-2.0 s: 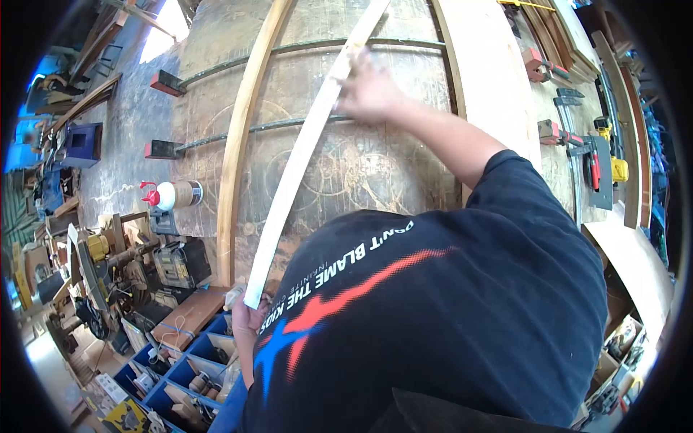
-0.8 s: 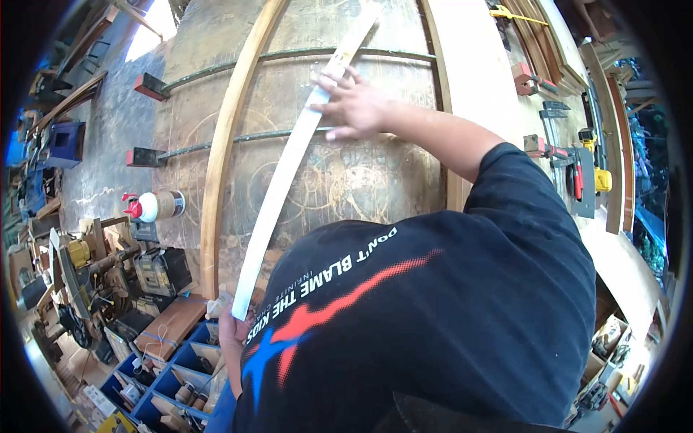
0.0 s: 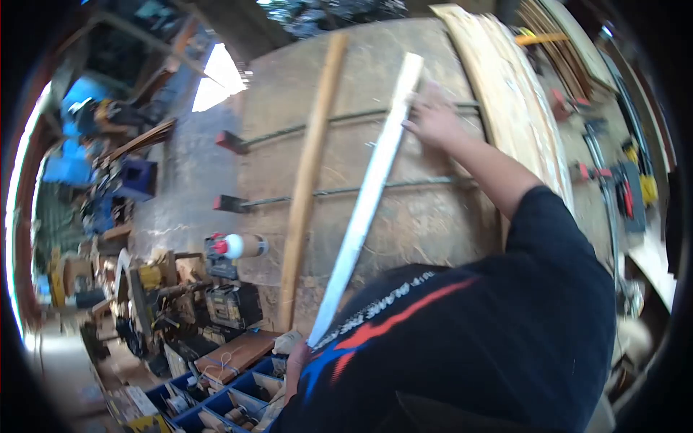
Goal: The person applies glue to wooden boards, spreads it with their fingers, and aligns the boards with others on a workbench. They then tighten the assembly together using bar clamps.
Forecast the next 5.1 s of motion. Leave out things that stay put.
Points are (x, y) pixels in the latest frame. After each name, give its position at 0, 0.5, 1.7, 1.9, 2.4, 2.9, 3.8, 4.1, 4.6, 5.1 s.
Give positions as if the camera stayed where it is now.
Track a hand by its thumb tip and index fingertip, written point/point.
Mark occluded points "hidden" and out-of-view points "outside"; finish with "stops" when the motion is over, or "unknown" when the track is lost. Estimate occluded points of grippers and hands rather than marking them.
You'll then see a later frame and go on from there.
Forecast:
right hand: (403, 131)/(407, 103) (402, 147)/(399, 115) (400, 134)/(392, 114) (390, 118)/(389, 98) (404, 127)/(395, 104) (412, 117)/(404, 94) (416, 105)/(415, 81) (416, 87)/(417, 66) (417, 84)/(414, 65) (412, 75)/(412, 57)

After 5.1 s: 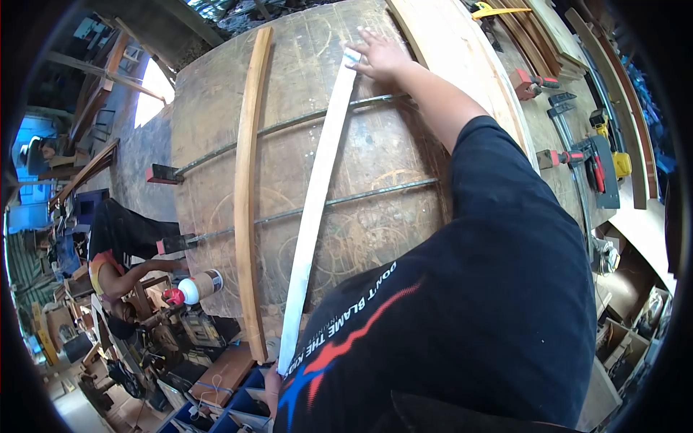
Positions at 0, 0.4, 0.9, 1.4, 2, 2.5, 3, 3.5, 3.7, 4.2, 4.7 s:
pale glue-coated wooden strip: (315, 204) (315, 207) (319, 204) (313, 206) (310, 208) (310, 209) (310, 213) (308, 216) (305, 230) (302, 256) (299, 293)
right hand: (350, 67)/(349, 45) (345, 64)/(350, 43) (343, 70)/(349, 51) (344, 82)/(344, 57) (340, 114)/(335, 85) (323, 104)/(336, 72) (327, 140)/(324, 108) (324, 218)/(313, 184) (333, 149)/(332, 117) (315, 252)/(311, 216) (310, 328)/(299, 299)

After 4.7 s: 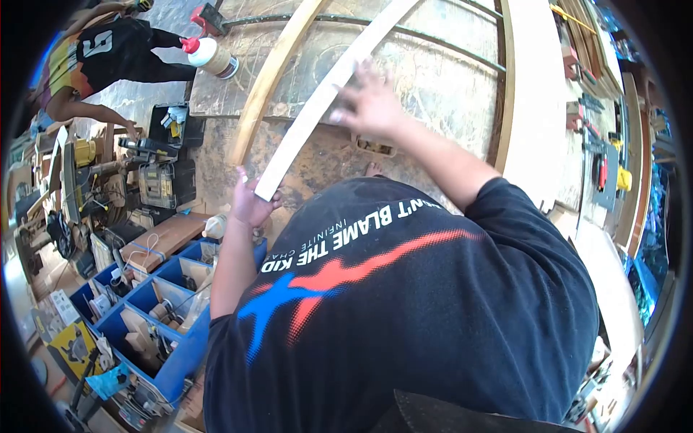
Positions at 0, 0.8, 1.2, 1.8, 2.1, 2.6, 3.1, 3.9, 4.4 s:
pale glue-coated wooden strip: (327, 91) (352, 74) (411, 75) (486, 51) (505, 67) (509, 58) stops
tan wooden strip: (270, 74) (270, 74) (270, 74) (270, 74) (270, 74) (270, 74) (270, 74) (265, 75) (284, 29)
left hand: (238, 167)/(277, 172) (277, 164)/(297, 172) (357, 163)/(376, 154) (478, 140)/(474, 122) (500, 151)/(495, 131) (498, 148)/(492, 128) (471, 177)/(461, 158) (224, 149)/(246, 144) (230, 148)/(247, 148)
right hand: (333, 116)/(336, 83) (309, 222)/(307, 181) (430, 252)/(452, 224) (527, 284)/(542, 272) (527, 281)/(540, 270) (533, 278)/(544, 268) (546, 265)/(561, 253) (250, 160)/(239, 120) (251, 169)/(234, 142)

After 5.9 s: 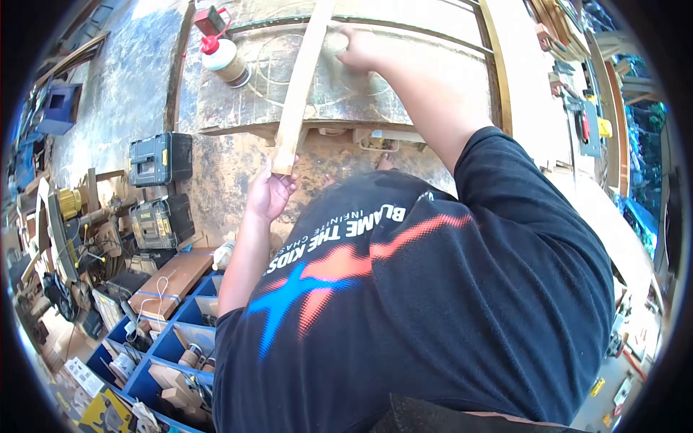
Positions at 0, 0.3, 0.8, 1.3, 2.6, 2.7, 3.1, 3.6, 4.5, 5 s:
tan wooden strip: (302, 74) (317, 50) stops
glue bottle with red cap: (224, 61) (224, 61) (224, 61) (195, 88) (481, 196) (486, 194) (478, 191) (655, 168) (283, 103) (258, 128)
left hand: (266, 159)/(286, 153) (243, 152)/(261, 147) (234, 62)/(197, 62) (207, 77)/(192, 74) (497, 199)/(487, 175) (502, 198)/(492, 173) (492, 189)/(484, 166) (469, 212)/(467, 205) (233, 152)/(250, 134) (231, 91)/(279, 79)
right hand: (342, 57)/(336, 35) (395, 19)/(353, 30) (376, 123)/(413, 93) (423, 117)/(452, 99) (536, 189)/(529, 212) (534, 193)/(529, 216) (508, 225)/(503, 176) (613, 159)/(644, 151) (256, 116)/(277, 60) (219, 113)/(238, 86)

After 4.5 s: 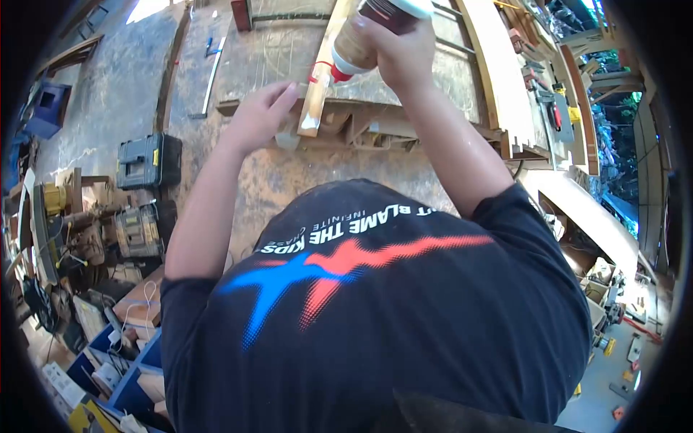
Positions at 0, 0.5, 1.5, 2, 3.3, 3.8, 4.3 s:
glue bottle with red cap: (374, 30) (319, 68) (331, 45) (332, 46) (364, 11) outside outside
left hand: (289, 88)/(296, 85) (301, 34)/(328, 42) (309, 36)/(318, 46) (312, 30)/(320, 45) outside outside outside
right hand: (361, 30)/(370, 6) (311, 33)/(326, 22) (314, 34)/(323, 23) (318, 30)/(323, 22) outside outside outside

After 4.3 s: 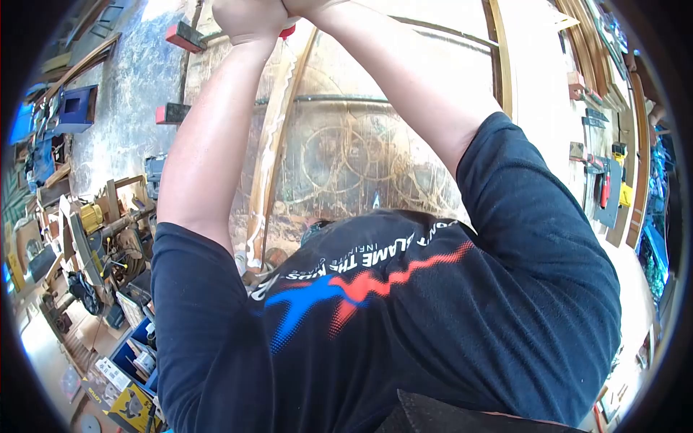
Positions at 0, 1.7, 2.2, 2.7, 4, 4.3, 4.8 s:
glue bottle with red cap: (288, 27) hidden hidden hidden (270, 29) (264, 60) (245, 116)

